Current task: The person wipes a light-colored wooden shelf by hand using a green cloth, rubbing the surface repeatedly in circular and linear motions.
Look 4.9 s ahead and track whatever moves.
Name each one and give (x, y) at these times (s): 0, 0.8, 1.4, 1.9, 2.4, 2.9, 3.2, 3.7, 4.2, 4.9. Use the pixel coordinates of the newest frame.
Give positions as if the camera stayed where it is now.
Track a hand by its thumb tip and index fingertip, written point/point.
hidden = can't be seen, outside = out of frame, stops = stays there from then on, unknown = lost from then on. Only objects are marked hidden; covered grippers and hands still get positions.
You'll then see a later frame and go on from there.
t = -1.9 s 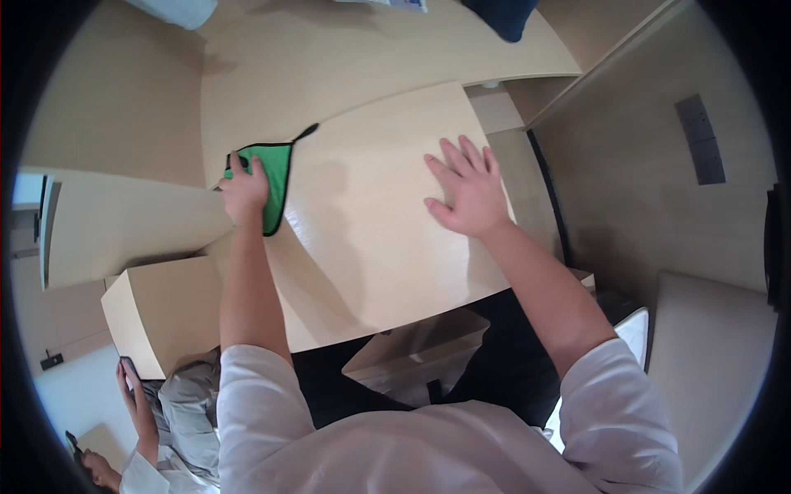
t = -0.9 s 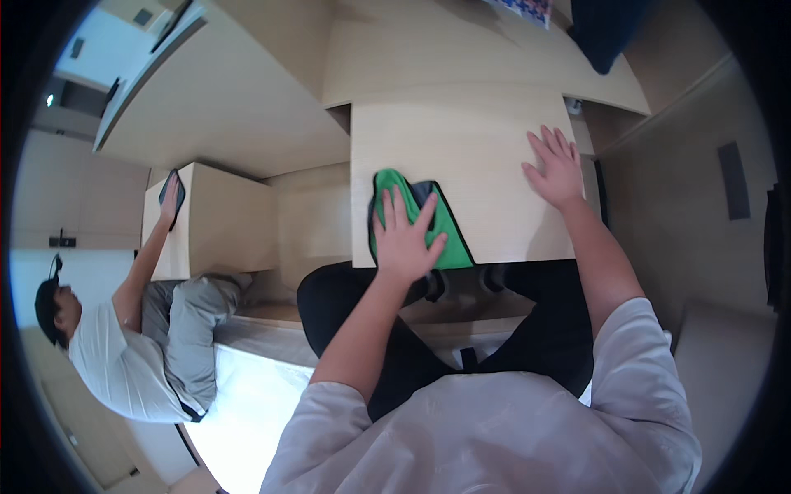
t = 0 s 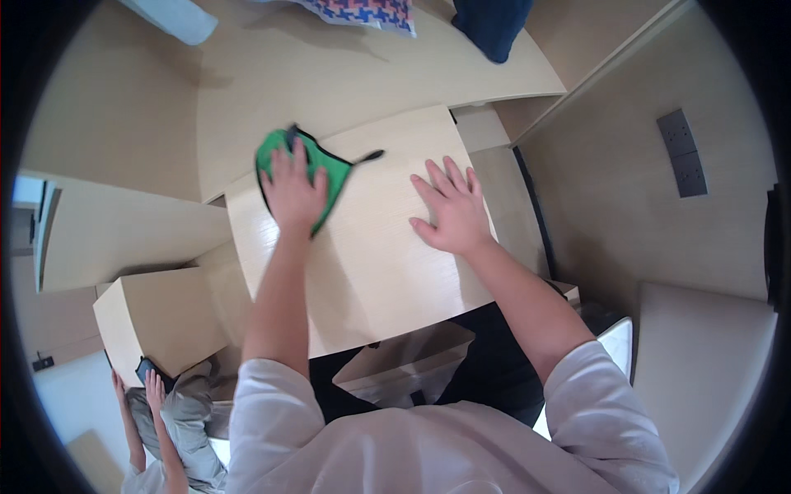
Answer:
green cloth with black trim: (300, 175) (363, 303) (341, 212) (450, 178) (355, 295) (280, 215) (257, 201) (408, 135) (461, 180) (272, 238)
left hand: (319, 172)/(296, 141) (332, 307)/(318, 286) (309, 285)/(274, 258) (305, 279)/(275, 255) (291, 275)/(270, 254) (302, 293)/(270, 267) (301, 296)/(271, 270) (290, 296)/(265, 270) (296, 290)/(269, 266) (282, 290)/(243, 274)
right hand: (414, 220)/(414, 178) (379, 322)/(369, 281) (310, 216)/(314, 173) (429, 170)/(447, 138) (336, 321)/(335, 284) (251, 223)/(248, 187) (230, 205)/(233, 175) (383, 124)/(393, 104) (441, 183)/(454, 148) (249, 270)/(236, 243)

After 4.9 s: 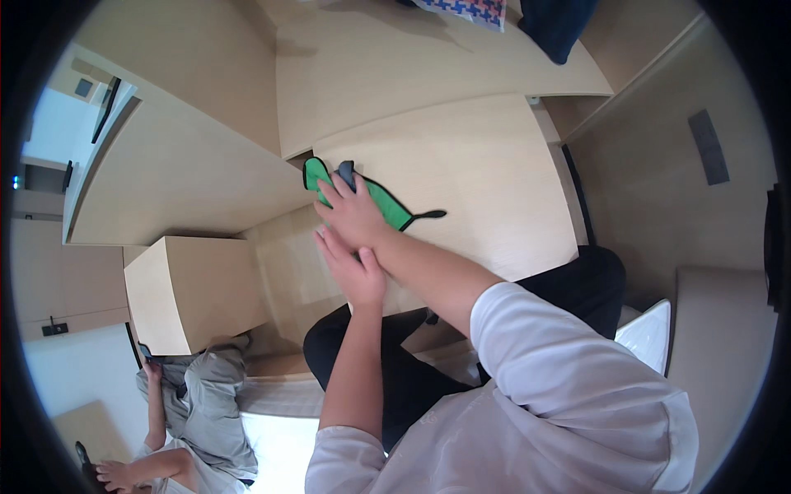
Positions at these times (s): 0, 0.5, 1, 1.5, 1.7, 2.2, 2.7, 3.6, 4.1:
green cloth with black trim: (352, 199) (487, 205) (471, 233) (370, 277) (440, 260) (529, 197) (389, 135) (503, 105) (529, 164)
left hand: (364, 245)/(322, 229) (329, 240)/(326, 239) (307, 261)/(336, 254) (329, 255)/(338, 245) (348, 256)/(344, 252) (358, 248)/(341, 260) (370, 255)/(352, 270) (357, 258)/(342, 274) (353, 250)/(336, 264)
right hand: (324, 229)/(313, 201) (463, 212)/(466, 177) (448, 241)/(460, 204) (361, 307)/(358, 271) (429, 289)/(438, 250) (512, 194)/(528, 164) (369, 133)/(371, 118) (494, 91)/(497, 85) (537, 154)/(536, 144)

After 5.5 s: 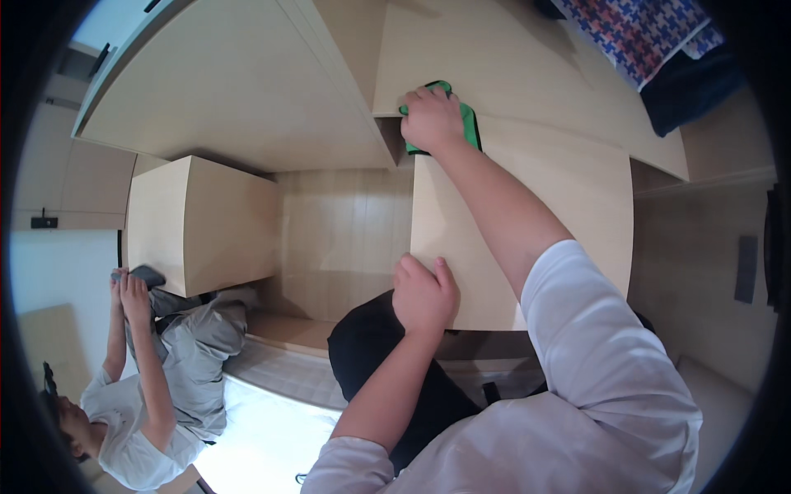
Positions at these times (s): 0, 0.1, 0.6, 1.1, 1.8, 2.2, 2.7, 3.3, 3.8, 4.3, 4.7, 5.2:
green cloth with black trim: (440, 121) (438, 126) (407, 256) (463, 291) (520, 264) (442, 152) (448, 186) (496, 281) (437, 224) (415, 144) (446, 275) (434, 236)
left hand: (439, 261)/(418, 269) (439, 261)/(417, 268) (357, 249)/(370, 245) (395, 267)/(383, 251) (427, 244)/(405, 258) (434, 248)/(412, 261) (430, 242)/(409, 252) (496, 289)/(486, 256) (473, 208)/(446, 174) (442, 135)/(420, 103) (469, 270)/(456, 239) (469, 226)/(455, 188)
right hand: (410, 118)/(410, 104) (410, 126)/(410, 115) (393, 272)/(398, 263) (457, 308)/(441, 294) (480, 279)/(485, 236) (401, 160)/(404, 121) (414, 192)/(427, 150) (546, 271)/(538, 261) (572, 245)/(599, 223) (570, 251)/(598, 228) (580, 242)/(603, 221) (587, 236)/(603, 209)

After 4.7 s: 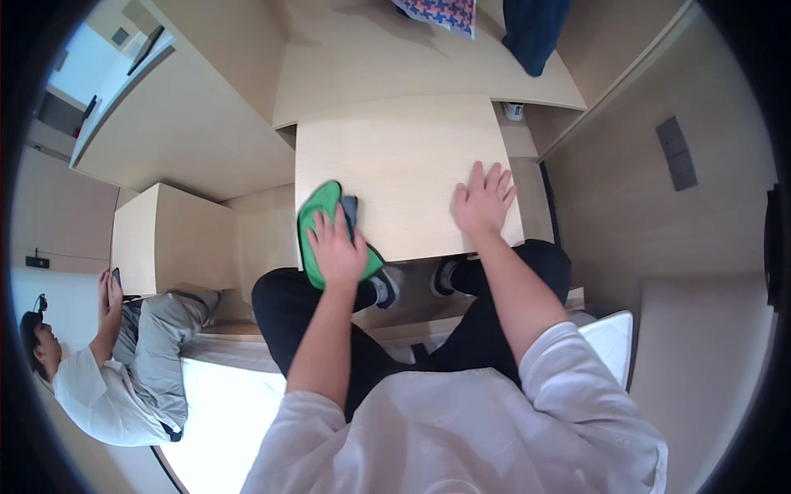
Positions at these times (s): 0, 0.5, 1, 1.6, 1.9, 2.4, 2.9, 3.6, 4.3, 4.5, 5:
green cloth with black trim: (335, 236) (323, 206) (328, 116) (474, 112) (467, 110) (338, 114) (329, 123) (440, 112) (324, 201) (349, 241) (313, 170)
left hand: (356, 230)/(336, 204) (350, 194)/(333, 166) (361, 104)/(346, 87) (501, 109)/(496, 99) (491, 99)/(484, 91) (363, 96)/(354, 95) (353, 101)/(343, 98) (463, 98)/(452, 92) (341, 191)/(321, 170) (369, 234)/(340, 211) (328, 150)/(296, 140)

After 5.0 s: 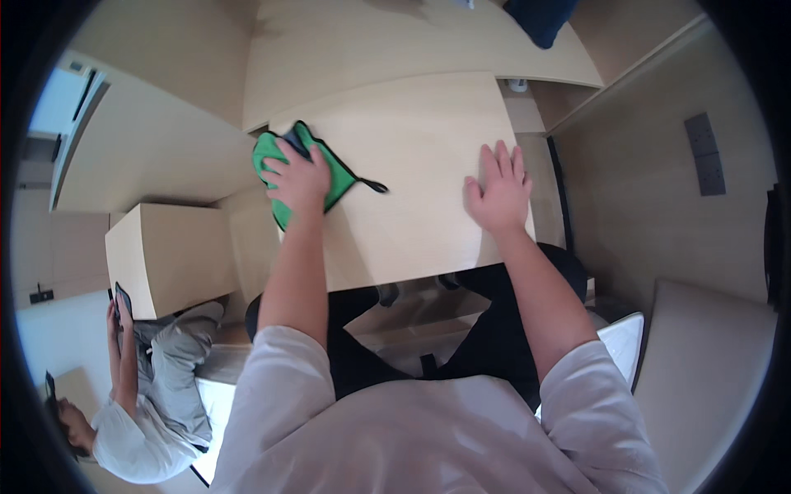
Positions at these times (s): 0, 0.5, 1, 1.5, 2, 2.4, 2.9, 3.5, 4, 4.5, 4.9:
green cloth with black trim: (299, 172) (284, 147) (345, 267) (330, 176) (414, 120) (442, 230) (486, 225) (467, 101) (488, 216) (434, 242) (443, 189)
left hand: (314, 148)/(276, 140) (289, 130)/(268, 125) (369, 265)/(336, 234) (353, 158)/(325, 130) (442, 118)/(426, 86) (472, 249)/(470, 206) (511, 253)/(526, 214) (500, 105)/(494, 72) (518, 242)/(525, 203) (468, 278)/(470, 240) (476, 190)/(476, 151)
right hand: (474, 180)/(489, 148) (469, 185)/(489, 151) (476, 174)/(491, 143) (477, 180)/(493, 152) (464, 183)/(489, 151) (477, 168)/(491, 145) (564, 145)/(529, 142) (551, 111)/(517, 107) (535, 129)/(534, 127) (500, 169)/(524, 164) (504, 167)/(520, 170)

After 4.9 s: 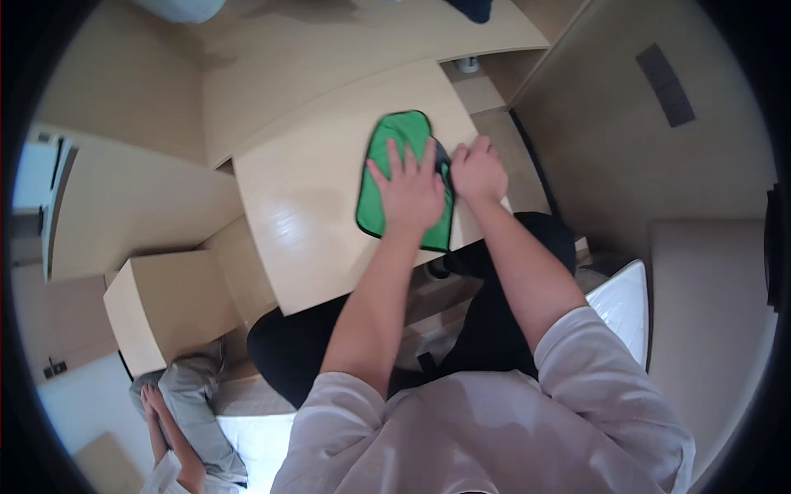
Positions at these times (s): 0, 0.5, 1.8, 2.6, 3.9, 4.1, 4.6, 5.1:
green cloth with black trim: (404, 183) (363, 103) (309, 144) (228, 175) (248, 164) (246, 167) (293, 264) (306, 260)
left hand: (437, 176)/(428, 138) (391, 83)/(361, 62) (332, 114)/(294, 105) (238, 161)/(203, 152) (234, 144)/(221, 154) (234, 146)/(225, 157) (286, 246)/(254, 248) (347, 255)/(306, 224)
right hand: (460, 147)/(479, 146) (456, 156)/(476, 154) (460, 154)/(481, 153) (445, 158)/(476, 150) (456, 158)/(480, 152) (456, 160)/(480, 153) (456, 145)/(477, 146) (457, 145)/(479, 145)

